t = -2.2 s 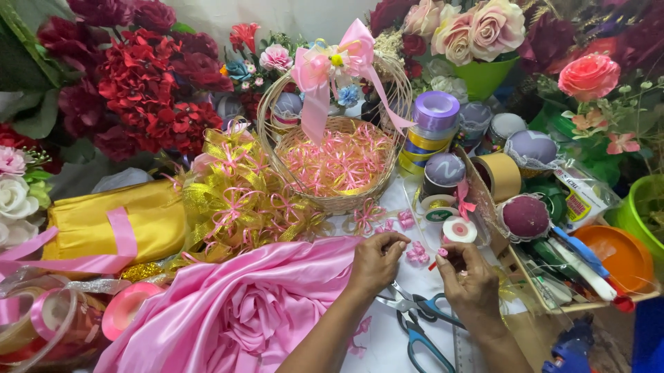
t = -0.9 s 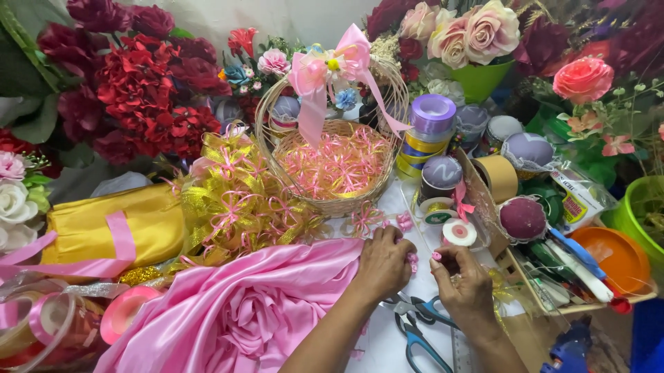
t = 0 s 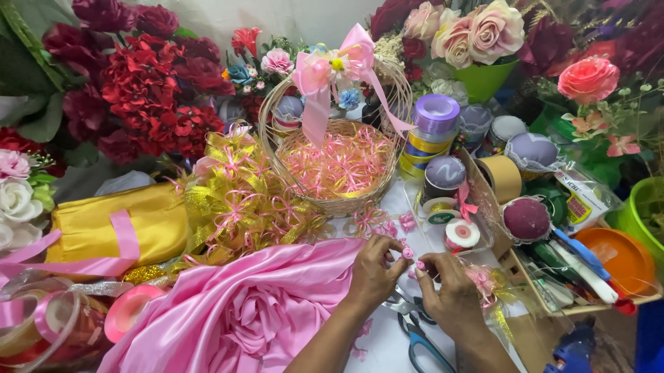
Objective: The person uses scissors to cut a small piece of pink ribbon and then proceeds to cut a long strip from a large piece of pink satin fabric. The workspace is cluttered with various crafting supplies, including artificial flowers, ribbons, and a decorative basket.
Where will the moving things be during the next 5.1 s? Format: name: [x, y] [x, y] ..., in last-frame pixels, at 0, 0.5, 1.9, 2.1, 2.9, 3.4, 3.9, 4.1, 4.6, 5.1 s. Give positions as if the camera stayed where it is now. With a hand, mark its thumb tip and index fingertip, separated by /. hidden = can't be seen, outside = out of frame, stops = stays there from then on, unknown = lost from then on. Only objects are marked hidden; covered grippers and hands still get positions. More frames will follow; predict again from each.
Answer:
left hand: [407, 260]/[402, 253] [410, 263]/[409, 253] [414, 253]/[412, 238] [422, 262]/[421, 258] [425, 269]/[426, 251] [418, 268]/[421, 251] [419, 270]/[424, 254] [403, 255]/[406, 242] [400, 245]/[397, 229] [415, 280]/[418, 276]
right hand: [421, 272]/[421, 265] [420, 271]/[423, 264] [427, 267]/[430, 243] [421, 271]/[427, 246] [425, 270]/[424, 265] [426, 268]/[425, 266] [425, 270]/[425, 270] [441, 260]/[439, 257] stops

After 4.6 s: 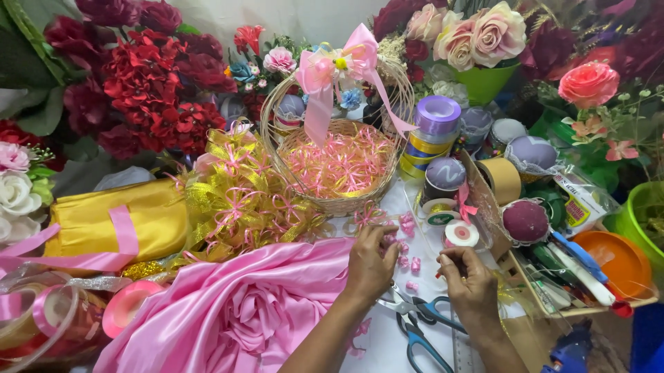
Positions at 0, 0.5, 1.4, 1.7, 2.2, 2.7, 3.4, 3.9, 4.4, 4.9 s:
black-handled scissors: hidden hidden [397, 294] [397, 294] [397, 294] hidden hidden hidden [413, 353] [410, 357]
small pink fabric scraps: [359, 339] [359, 339] [359, 339] [359, 339] [359, 339] [359, 339] [365, 371] outside outside hidden
left hand: [400, 245]/[397, 229] [414, 280]/[417, 276] [357, 233]/[362, 232] [354, 238]/[354, 252] [339, 249]/[342, 233] [319, 365]/[317, 349] [365, 369]/[363, 364] outside outside outside/[323, 353]
right hand: [442, 259]/[441, 256] [443, 260]/[442, 258] [424, 270]/[421, 270] [396, 258]/[390, 251] [388, 243]/[385, 234] [394, 328]/[398, 293] [403, 328]/[401, 296] [401, 326]/[401, 295] [401, 337]/[408, 292] [407, 331]/[404, 300]

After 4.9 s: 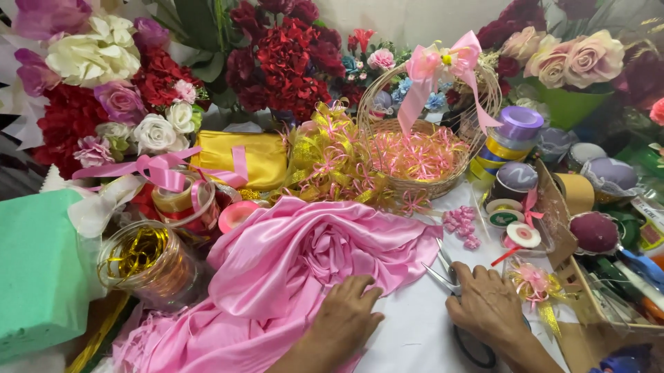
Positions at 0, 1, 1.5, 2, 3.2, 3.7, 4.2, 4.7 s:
large pink satin fabric: [296, 278] [306, 287] [283, 286] [310, 292] [322, 289] [334, 266] [327, 271] [328, 268]
teal-handled scissors: [467, 292] [475, 287] [480, 285] [476, 297] stops
black-handled scissors: [460, 311] [460, 291] stops
small white thread spool with black end: hidden hidden hidden hidden hidden [346, 252] [393, 241] [442, 229]
left hand: [383, 319]/[382, 291] [409, 321]/[401, 325] [344, 232]/[350, 243] [399, 342]/[415, 339] [281, 221]/[287, 222] [332, 148]/[334, 123] [332, 253]/[330, 238] [310, 298]/[308, 290]
right hand: [457, 298]/[457, 275] [476, 298]/[469, 268] [491, 313]/[481, 287] [423, 287]/[415, 335] [424, 271]/[415, 269] [413, 259]/[420, 248] [343, 252]/[343, 246] [444, 241]/[445, 222]

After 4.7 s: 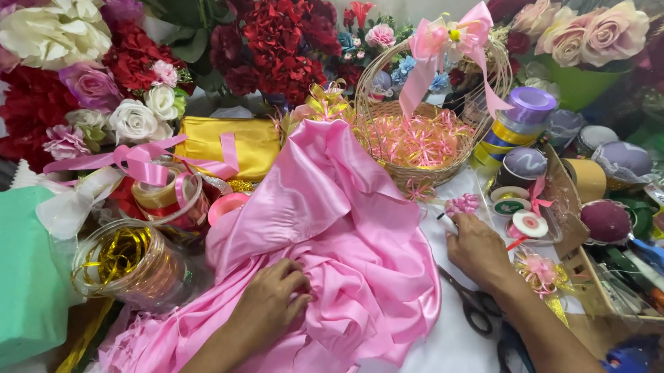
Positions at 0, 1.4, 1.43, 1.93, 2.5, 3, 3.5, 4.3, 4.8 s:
large pink satin fabric: [327, 259] [328, 262] [328, 262] [310, 258] [302, 264] [304, 266] [317, 276] [315, 255] [312, 267]
small white thread spool with black end: [447, 221] [457, 230] stops
left hand: [310, 297]/[307, 289] [321, 257]/[310, 255] [320, 260]/[309, 257] [244, 236]/[245, 228] [359, 320]/[346, 320] [355, 342]/[353, 333] outside [231, 198]/[234, 186] [362, 364]/[351, 348]
right hand: [449, 234]/[450, 213] [458, 242]/[464, 245] [449, 247]/[459, 247] [442, 245]/[442, 247] [414, 271]/[407, 255] [429, 253]/[428, 251] [449, 204]/[452, 204] [392, 128]/[381, 116] outside/[441, 359]

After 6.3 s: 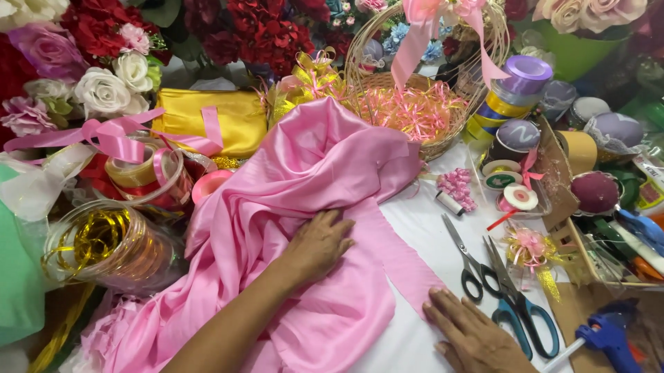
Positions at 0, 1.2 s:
left hand: [353, 241]/[353, 226] [381, 236]/[375, 203]
right hand: [436, 343]/[428, 305] [472, 265]/[476, 260]

